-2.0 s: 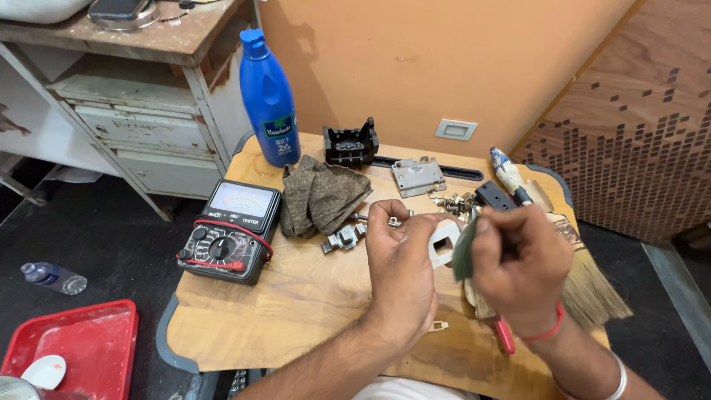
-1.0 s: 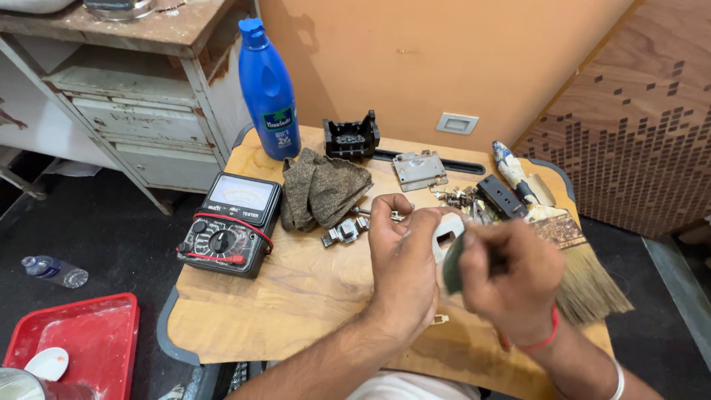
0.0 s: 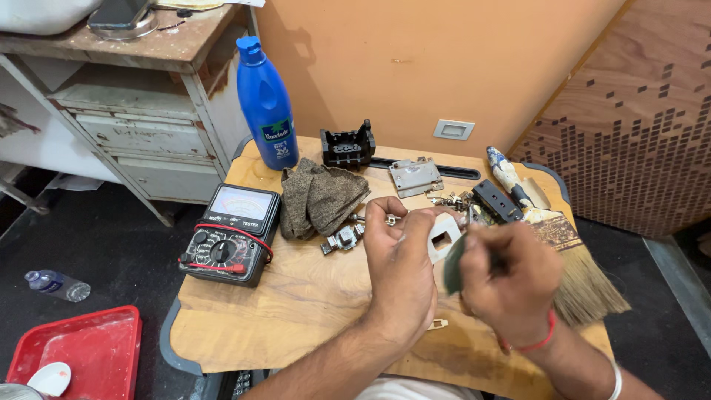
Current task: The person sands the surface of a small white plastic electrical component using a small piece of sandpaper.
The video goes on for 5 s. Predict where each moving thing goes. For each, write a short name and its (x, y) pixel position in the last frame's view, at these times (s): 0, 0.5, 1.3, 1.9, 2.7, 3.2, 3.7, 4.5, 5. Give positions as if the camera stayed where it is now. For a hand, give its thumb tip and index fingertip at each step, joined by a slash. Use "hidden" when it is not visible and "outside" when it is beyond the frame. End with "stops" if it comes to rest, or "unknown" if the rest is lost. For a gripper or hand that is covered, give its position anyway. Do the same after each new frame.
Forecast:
white plastic switch component: (442, 238) (443, 236) (439, 234) (442, 242) (447, 250) (446, 251) (436, 264) (434, 243) (442, 247)
green sandpaper piece: (453, 264) (453, 265) (460, 255) (466, 249) (465, 241) (465, 254) (452, 264) (451, 254) (464, 247)
left hand: (426, 216)/(405, 211) (426, 214)/(405, 211) (422, 212)/(402, 210) (423, 216)/(404, 216) (436, 227)/(415, 218) (437, 223)/(421, 216) (417, 197)/(442, 202) (414, 221)/(398, 216) (424, 224)/(408, 217)
right hand: (476, 231)/(484, 232) (478, 233)/(488, 235) (476, 230)/(487, 235) (482, 223)/(490, 227) (478, 219)/(485, 222) (477, 226)/(488, 226) (472, 224)/(486, 230) (471, 222)/(480, 225) (480, 214)/(491, 214)

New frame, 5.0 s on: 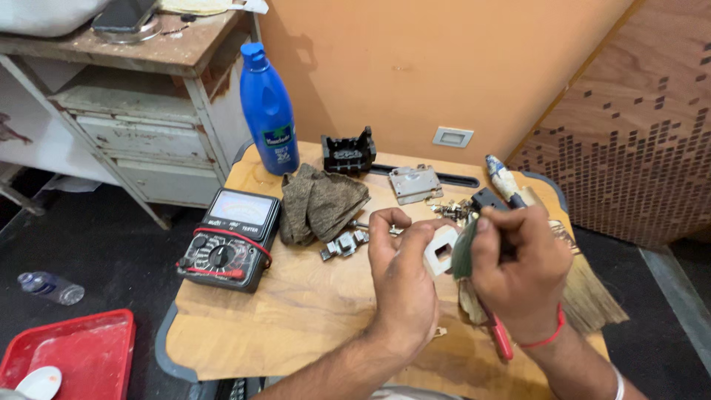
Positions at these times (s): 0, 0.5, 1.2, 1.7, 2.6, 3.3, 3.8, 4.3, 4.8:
white plastic switch component: (441, 250) (445, 246) (438, 244) (437, 246) (440, 244) (441, 243) (432, 256) (433, 263) (431, 258)
green sandpaper piece: (463, 250) (463, 246) (446, 257) (449, 257) (456, 246) (450, 255) (447, 267) (445, 265) (439, 260)
left hand: (424, 227)/(408, 219) (428, 225)/(411, 217) (427, 227)/(412, 221) (422, 226)/(407, 220) (423, 224)/(409, 219) (429, 228)/(414, 222) (419, 210)/(426, 219) (411, 199)/(432, 206) (418, 209)/(427, 220)
right hand: (480, 218)/(491, 218) (481, 221)/(491, 221) (472, 220)/(480, 219) (470, 222)/(479, 222) (469, 225)/(476, 225) (471, 220)/(479, 224) (465, 234)/(474, 231) (461, 234)/(471, 232) (451, 235)/(462, 239)

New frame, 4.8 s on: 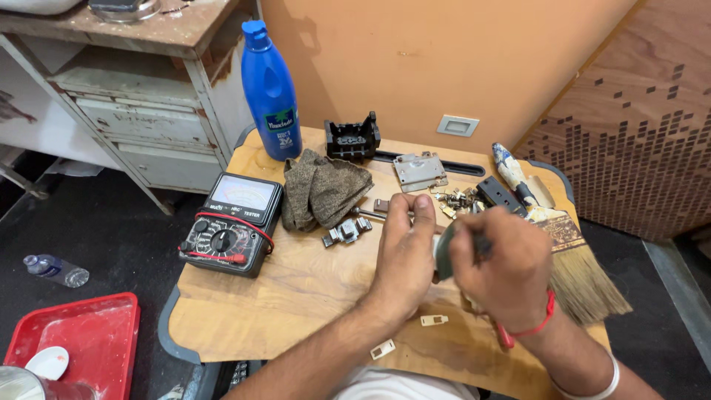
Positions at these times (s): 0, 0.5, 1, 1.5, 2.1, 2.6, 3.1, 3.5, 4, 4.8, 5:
white plastic switch component: (435, 251) (436, 244) (437, 236) (443, 239) (443, 239) (440, 238) (440, 231) (449, 229) (446, 228) (433, 246) (397, 247)
green sandpaper piece: (444, 253) (439, 262) (441, 253) (466, 246) (458, 256) (452, 259) (456, 251) (472, 244) (468, 248) (447, 266) (459, 235)
left hand: (423, 201)/(432, 213) (424, 201)/(432, 213) (406, 196)/(420, 205) (403, 203)/(418, 205) (405, 204)/(418, 209) (406, 205)/(416, 208) (404, 198)/(414, 203) (409, 195)/(420, 199) (410, 195)/(421, 199) (401, 214)/(412, 216) (364, 215)/(377, 218)
right hand: (457, 228)/(468, 232) (454, 232)/(462, 230) (467, 218)/(479, 222) (487, 218)/(499, 221) (491, 219)/(501, 221) (482, 218)/(491, 222) (484, 219)/(494, 222) (492, 219)/(501, 219) (485, 216)/(497, 220) (473, 228)/(482, 229) (462, 206)/(464, 207)

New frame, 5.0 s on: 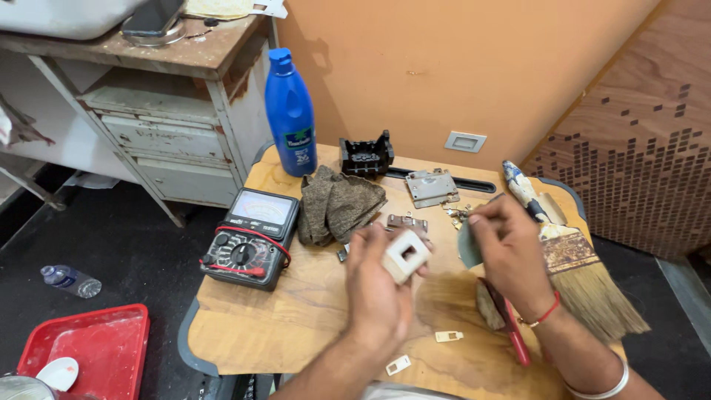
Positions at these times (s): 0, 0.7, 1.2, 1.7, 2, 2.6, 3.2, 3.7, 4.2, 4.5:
white plastic switch component: (407, 256) (347, 195) (315, 194) hidden hidden hidden hidden hidden (329, 226) (336, 220)
green sandpaper piece: (469, 244) (411, 262) stops
brown cloth rag: (337, 206) (337, 206) (354, 182) (320, 202) (347, 198) (300, 221) (375, 239) (323, 210) (317, 178) (379, 157)
left hand: (375, 225)/(388, 228) (315, 159)/(335, 173) (287, 166)/(304, 175) (294, 178)/(317, 194) (321, 193)/(334, 202) (333, 211)/(328, 197) (331, 205)/(331, 201) (286, 191)/(313, 180) (298, 196)/(319, 191) (300, 203)/(318, 200)
right hand: (469, 217)/(471, 218) (398, 192)/(402, 178) (381, 179)/(388, 183) (306, 170)/(321, 167) (352, 145)/(364, 155) (324, 192)/(316, 175) (362, 172)/(380, 187) (344, 213)/(336, 202) (338, 182)/(338, 169) (386, 114)/(387, 112)

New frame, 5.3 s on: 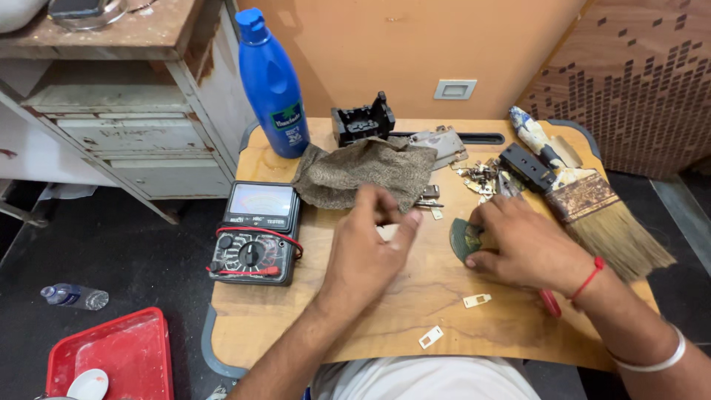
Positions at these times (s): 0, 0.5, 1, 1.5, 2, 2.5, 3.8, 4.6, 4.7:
white plastic switch component: (388, 232) (404, 241) (420, 250) (420, 250) (420, 250) (420, 250) (420, 250) (435, 213) (436, 214)
green sandpaper piece: (464, 240) (487, 218) (453, 199) (463, 187) (475, 171) (491, 151) (475, 203) (498, 189) (500, 193)
brown cloth rag: (364, 173) (364, 173) (364, 173) (418, 175) (438, 163) (397, 142) (363, 159) stops
left hand: (414, 216)/(390, 208) (445, 270)/(440, 245) (390, 220)/(381, 181) (418, 183)/(402, 169) (425, 120)/(418, 151) (372, 88)/(376, 110) (442, 285)/(400, 254) (407, 214)/(448, 231) (408, 213)/(450, 232)
right hand: (471, 261)/(475, 221) (507, 221)/(514, 223) (469, 207)/(476, 203) (442, 183)/(454, 187) (445, 159)/(455, 166) (497, 156)/(503, 170) (491, 213)/(504, 206) (514, 188)/(513, 169) (517, 183)/(511, 168)

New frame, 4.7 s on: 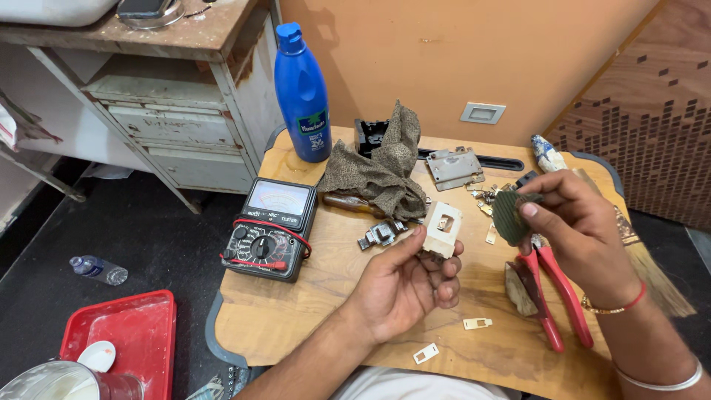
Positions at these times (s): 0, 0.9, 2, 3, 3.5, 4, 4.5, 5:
white plastic switch component: (442, 230) (468, 221) (481, 222) (465, 233) (474, 228) (491, 226) (449, 237) (438, 255)
green sandpaper piece: (510, 217) (505, 227) (513, 215) (485, 236) (496, 232) (540, 202) (475, 232) (466, 247)
left hand: (415, 226)/(455, 249) (476, 248)/(456, 221) (474, 247)/(480, 224) (480, 248)/(485, 233) (478, 245)/(482, 231) (471, 242)/(474, 226) (461, 257)/(448, 229) (440, 267)/(435, 245)
right hand: (530, 209)/(525, 194) (524, 224)/(522, 199) (530, 210)/(525, 185) (518, 214)/(510, 190) (517, 211)/(516, 184) (557, 194)/(539, 174) (480, 227)/(466, 220) (464, 235)/(458, 236)

